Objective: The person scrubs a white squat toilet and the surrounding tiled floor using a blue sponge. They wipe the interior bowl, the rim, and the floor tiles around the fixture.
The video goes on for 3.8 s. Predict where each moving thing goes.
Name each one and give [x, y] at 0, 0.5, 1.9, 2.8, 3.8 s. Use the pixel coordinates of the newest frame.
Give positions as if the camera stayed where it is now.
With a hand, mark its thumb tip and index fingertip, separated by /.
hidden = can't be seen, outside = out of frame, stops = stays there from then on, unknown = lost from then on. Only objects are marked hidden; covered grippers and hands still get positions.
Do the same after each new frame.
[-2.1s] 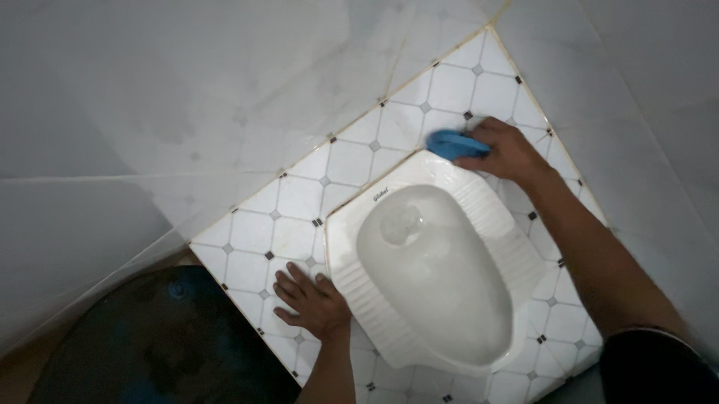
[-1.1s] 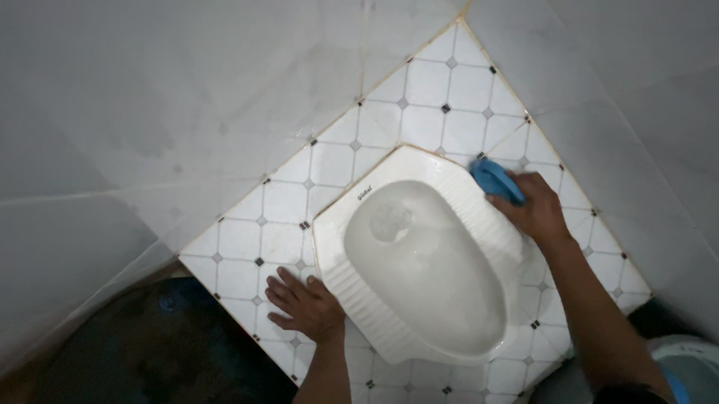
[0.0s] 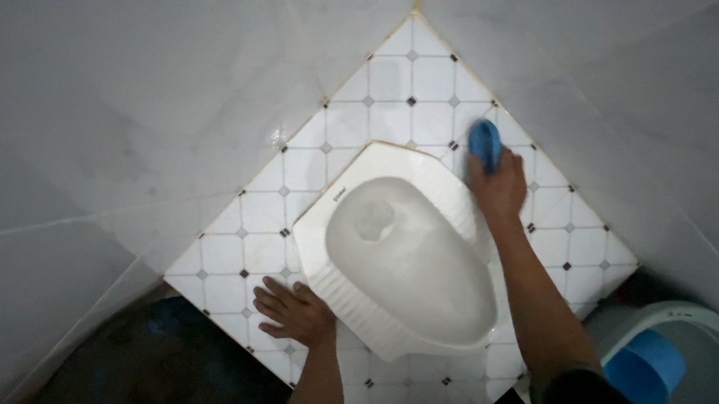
blue scrub brush: [484, 145] [501, 152] [499, 114] [554, 176] [527, 151]
right hand: [471, 158]/[497, 150] [485, 162]/[507, 166] [488, 132]/[510, 109] [541, 194]/[569, 175] [519, 172]/[545, 151]

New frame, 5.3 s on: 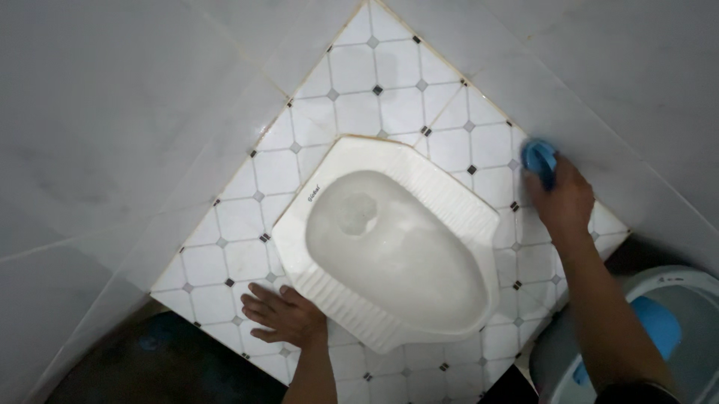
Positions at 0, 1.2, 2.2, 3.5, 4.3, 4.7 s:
blue scrub brush: [540, 163] [551, 176] [446, 149] [485, 191] [417, 141] [502, 189]
right hand: [528, 173]/[554, 162] [534, 184]/[562, 189] [445, 157]/[457, 151] [480, 199]/[493, 187] [412, 154]/[429, 144] [490, 198]/[513, 197]

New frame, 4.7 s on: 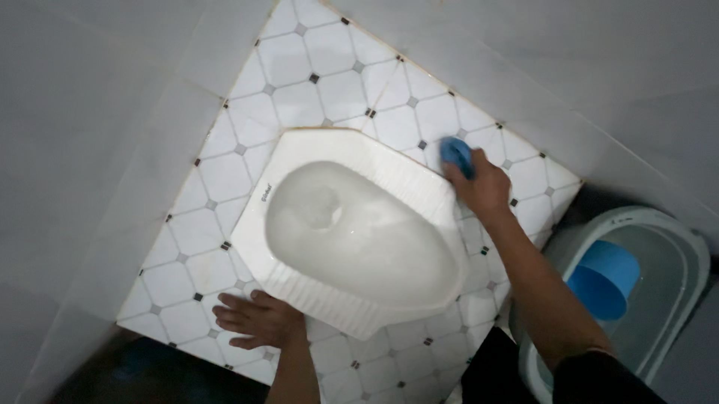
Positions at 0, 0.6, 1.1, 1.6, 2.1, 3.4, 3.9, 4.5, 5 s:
blue scrub brush: [456, 157] [444, 119] [488, 133] [512, 148] [481, 119] [499, 141] [537, 170] [473, 235] [506, 159]
right hand: [446, 167]/[468, 163] [432, 127]/[460, 119] [474, 144]/[498, 142] [507, 164]/[521, 154] [482, 135]/[485, 118] [501, 159]/[513, 137] [528, 181]/[551, 175] [470, 248]/[487, 232] [499, 169]/[521, 158]

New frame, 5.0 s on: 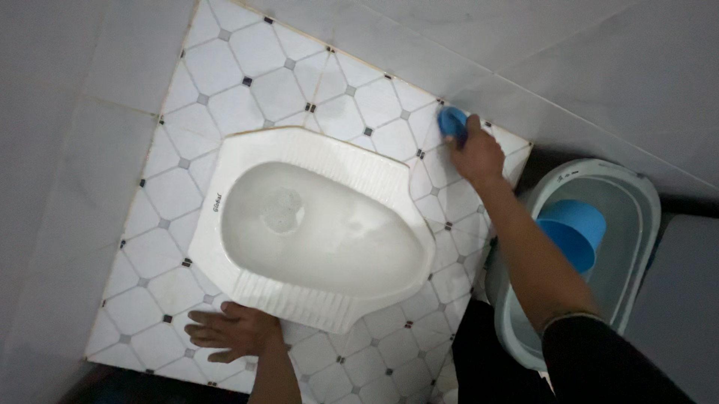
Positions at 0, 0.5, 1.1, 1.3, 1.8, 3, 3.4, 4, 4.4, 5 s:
blue scrub brush: [453, 126] [435, 216] [418, 166] [425, 196] [436, 214] [443, 185] [465, 135] [453, 220] [509, 150] [492, 220]
right hand: [448, 137]/[468, 123] [431, 229]/[444, 217] [413, 180]/[432, 176] [421, 209]/[438, 202] [432, 227]/[451, 205] [440, 199]/[457, 186] [458, 145]/[479, 138] [450, 232]/[464, 216] [495, 158]/[520, 157] [477, 230]/[511, 217]

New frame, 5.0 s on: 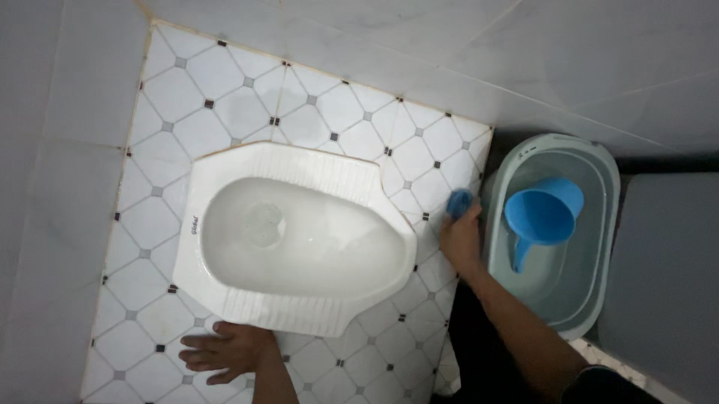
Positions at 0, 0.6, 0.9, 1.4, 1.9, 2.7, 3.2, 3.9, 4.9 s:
blue scrub brush: [460, 204] [479, 167] [489, 150] [480, 150] [485, 143] [444, 184] [416, 244] [435, 204] [446, 233]
left hand: [212, 324]/[184, 343] [211, 325]/[183, 345] [212, 326]/[183, 345] [215, 323]/[185, 344] [211, 328]/[181, 347] [294, 353]/[257, 354] [312, 368]/[278, 373] stops
right hand: [447, 216]/[476, 198] [477, 138]/[511, 128] [469, 160]/[504, 151] [460, 162]/[491, 151] [466, 151]/[502, 141] [439, 197]/[458, 173] [416, 257]/[427, 236] [426, 217]/[450, 198] [435, 239]/[468, 224]

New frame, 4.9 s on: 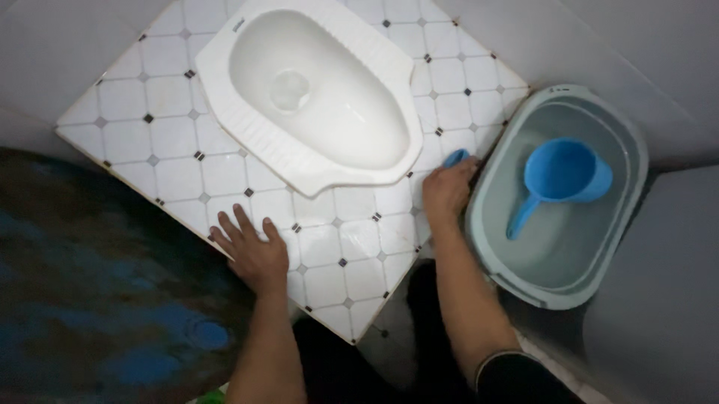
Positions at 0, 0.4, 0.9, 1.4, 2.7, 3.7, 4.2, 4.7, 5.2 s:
blue scrub brush: [455, 160] [426, 180] [425, 164] [409, 147] [372, 155] [361, 137] [300, 129] [355, 147] [300, 104]
left hand: [269, 223]/[237, 207] [265, 224]/[233, 208] [265, 221]/[231, 204] [265, 221]/[230, 203] [261, 219]/[228, 200] [259, 219]/[224, 201] [257, 220]/[222, 203] stops
right hand: [442, 165]/[481, 155] [416, 191]/[439, 178] [416, 176]/[440, 157] [399, 160]/[421, 137] [370, 165]/[380, 146] [361, 148]/[371, 134] [289, 121]/[306, 124] [355, 158]/[366, 140] [297, 113]/[313, 102]

